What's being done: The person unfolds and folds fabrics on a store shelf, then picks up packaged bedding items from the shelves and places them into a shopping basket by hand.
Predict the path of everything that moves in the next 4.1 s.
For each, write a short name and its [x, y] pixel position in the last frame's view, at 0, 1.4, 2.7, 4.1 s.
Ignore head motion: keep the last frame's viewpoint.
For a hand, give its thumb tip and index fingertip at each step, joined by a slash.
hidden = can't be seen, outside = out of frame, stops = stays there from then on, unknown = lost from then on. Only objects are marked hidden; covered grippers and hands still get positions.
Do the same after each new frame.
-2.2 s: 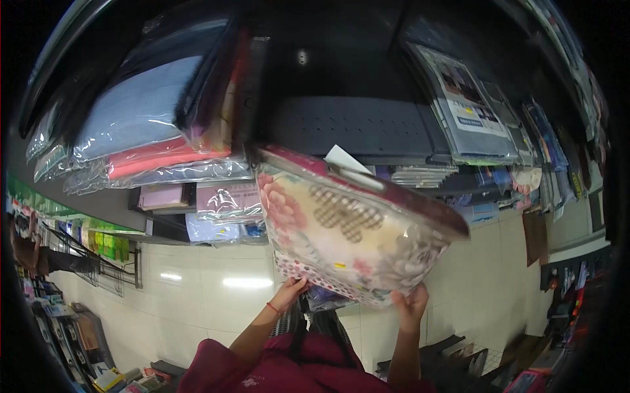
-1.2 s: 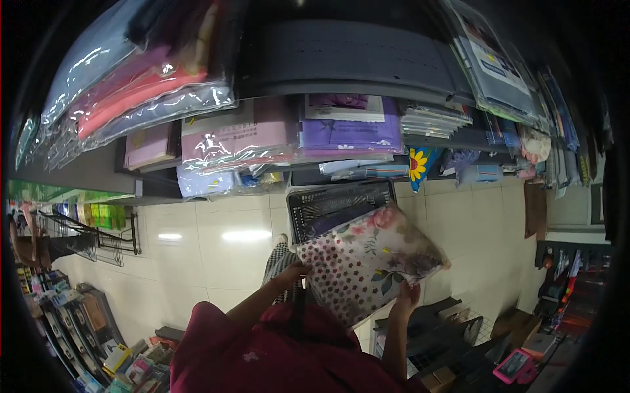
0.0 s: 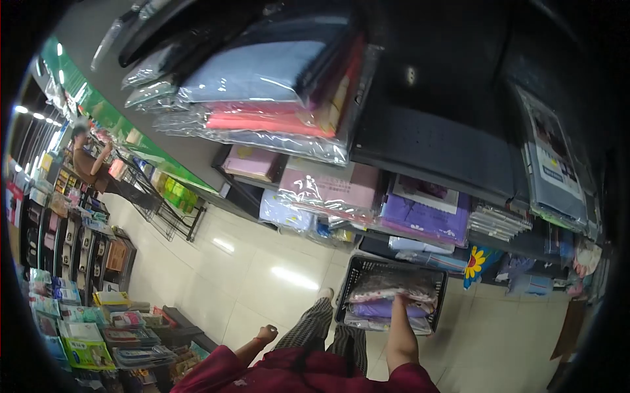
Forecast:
floral and polka-dot bedding package: [394, 289] [393, 302] stops
plain light blue bedding package: [266, 67] [248, 64] [330, 300] [383, 284]
left hand: [278, 331]/[276, 329] [264, 266]/[273, 264] [313, 304]/[318, 286] [328, 307]/[332, 298]
right hand: [396, 291]/[404, 290] [279, 64]/[274, 90] [325, 337]/[325, 325] [382, 319]/[378, 317]

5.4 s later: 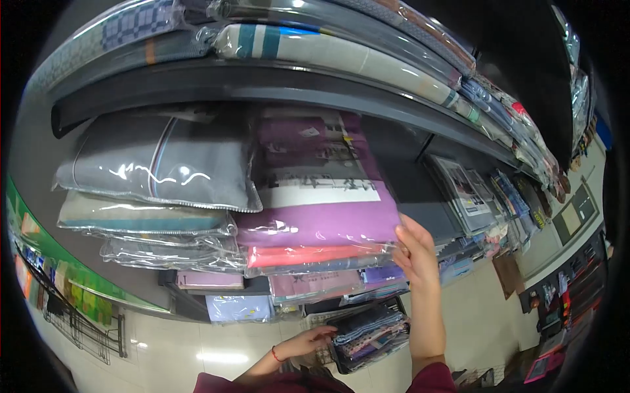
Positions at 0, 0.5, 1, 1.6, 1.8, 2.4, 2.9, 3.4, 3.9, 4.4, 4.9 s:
purple quilt cover package: [317, 182] [368, 272] [400, 322] [415, 349] [413, 333] [393, 313] [378, 320] [365, 326] stops
coral pink quilt cover package: [315, 255] [315, 255] [315, 255] [315, 255] [315, 255] [315, 255] [315, 255] [315, 255] [315, 255] [312, 194] [329, 263]
left hand: [328, 340]/[335, 329] [295, 337]/[303, 309] [381, 360]/[382, 359] [376, 357]/[370, 353] [375, 345]/[368, 339] [359, 372]/[353, 362] [360, 366]/[355, 358] [345, 373]/[343, 364] [337, 339]/[342, 324] [267, 362]/[268, 348] [261, 351]/[286, 340]
right hand: [403, 227]/[393, 214] [432, 358]/[424, 344] [427, 335]/[417, 336] [435, 353]/[431, 347] [430, 337]/[429, 330] [395, 315]/[408, 316] [365, 324]/[366, 328] [374, 368]/[374, 370] [383, 312]/[366, 309] [372, 241]/[344, 251] [380, 332]/[365, 342]

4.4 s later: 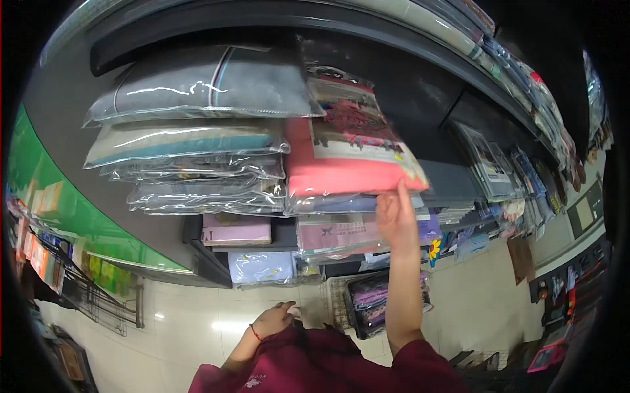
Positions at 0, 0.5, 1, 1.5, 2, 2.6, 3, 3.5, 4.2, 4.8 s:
coral pink quilt cover package: [346, 138] [361, 196] [350, 213] [350, 242] [405, 305] [406, 301] [412, 297] [401, 296] [399, 304] [399, 304]
grey-blue plaid quilt cover package: [340, 203] [340, 203] [340, 203] [340, 203] [340, 203] [340, 203] [340, 203] [340, 203] [340, 203] [354, 152]
left hand: [291, 318]/[293, 303] [293, 295]/[317, 286] [305, 273]/[309, 255] [324, 304]/[324, 290] [387, 316]/[382, 311] [407, 329]/[409, 320] [386, 325]/[383, 315] [376, 353]/[371, 347] [366, 296]/[365, 282] [323, 218]/[309, 192]
right hand: [405, 181]/[378, 191] [414, 270]/[400, 282] [436, 302]/[423, 282] [401, 270]/[399, 256] [424, 325]/[422, 326] [393, 323]/[391, 328] [423, 304]/[434, 296] [405, 284]/[418, 267] [387, 328]/[384, 327] [410, 185]/[418, 178]

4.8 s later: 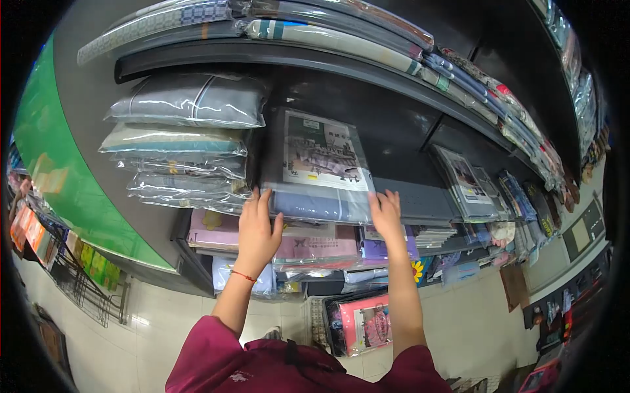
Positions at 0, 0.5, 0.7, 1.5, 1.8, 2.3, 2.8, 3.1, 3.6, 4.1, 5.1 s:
grey-blue plaid quilt cover package: [320, 167] [320, 165] [325, 161] [336, 216] [355, 257] [410, 313] [406, 320] stops
blue Splendid bedding package: hidden [318, 177] [318, 177] [318, 177] [318, 177] [318, 177] [318, 177] [318, 177] [318, 177] [318, 177] [328, 240]
left hand: [280, 217]/[268, 192] [286, 220]/[280, 196] [294, 209]/[289, 183] [273, 263]/[267, 243] [309, 291]/[299, 268] [379, 313]/[372, 306] [395, 320]/[398, 305] [376, 351]/[379, 337] [363, 358]/[360, 345] [364, 288]/[354, 276] [336, 308]/[340, 315]
right hand: [371, 199]/[382, 194] [371, 189]/[369, 180] [380, 162]/[369, 163] [390, 254]/[387, 233] [383, 296]/[378, 288] [408, 341]/[403, 338] [382, 342]/[380, 344] [391, 349]/[391, 351] [402, 333]/[405, 331] [376, 367]/[370, 365] [392, 268]/[377, 261]

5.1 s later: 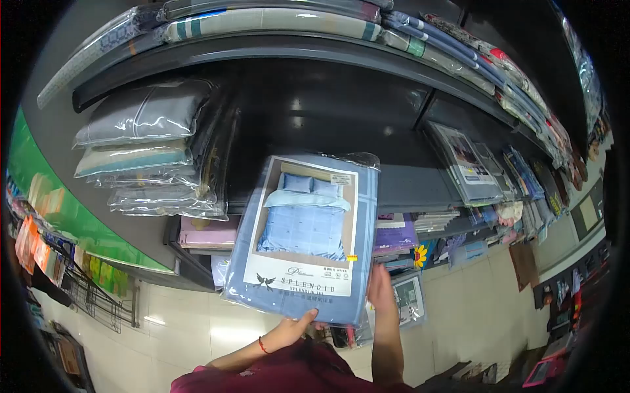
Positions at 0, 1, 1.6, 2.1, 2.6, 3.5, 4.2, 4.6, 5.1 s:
blue Splendid bedding package: [305, 238] [427, 319] [391, 302] stops
left hand: [314, 311]/[321, 318] [383, 350]/[381, 342] [358, 331]/[353, 325] [343, 342]/[339, 342] [335, 344]/[331, 344] [230, 297]/[231, 291] [264, 312]/[269, 306] [315, 316]/[322, 309] [356, 297]/[353, 283]
right hand: [379, 264]/[364, 256] [447, 343]/[451, 339] [403, 325]/[403, 327] [378, 357]/[376, 358] [372, 338]/[368, 341] [248, 278]/[250, 275] [292, 341]/[294, 341] [337, 356]/[340, 355] [373, 334]/[374, 337]

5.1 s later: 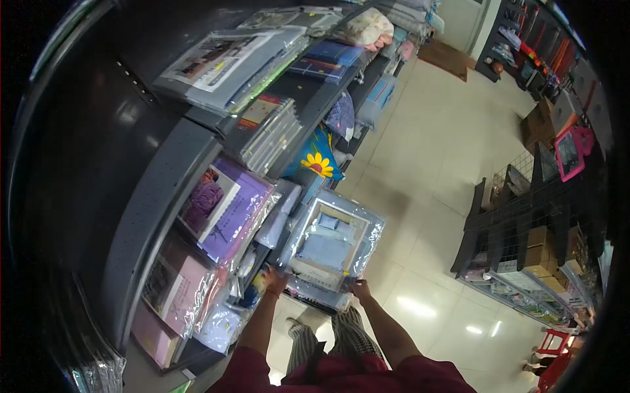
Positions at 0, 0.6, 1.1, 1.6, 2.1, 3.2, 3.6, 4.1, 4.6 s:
grey-blue plaid quilt cover package: [320, 295] [320, 295] [320, 295] [320, 295] [320, 295] [320, 295] [332, 250] [323, 253] [326, 266]
blue Splendid bedding package: [329, 244] [343, 265] [311, 270] [178, 211] [153, 175] [157, 168] stops
left hand: [289, 276]/[275, 267] [310, 298]/[307, 290] [269, 354]/[267, 342] [171, 302]/[162, 286] [158, 270]/[159, 264] [313, 288]/[302, 280] [325, 291]/[325, 292] [298, 290]/[296, 285] [267, 334]/[260, 319]
right hand: [347, 282]/[354, 280] [374, 285]/[375, 280] [390, 311]/[392, 299] [268, 206]/[262, 180] [234, 164]/[228, 161] [385, 238]/[389, 227] [368, 222]/[371, 203] [365, 217]/[366, 217] [405, 240]/[393, 241]

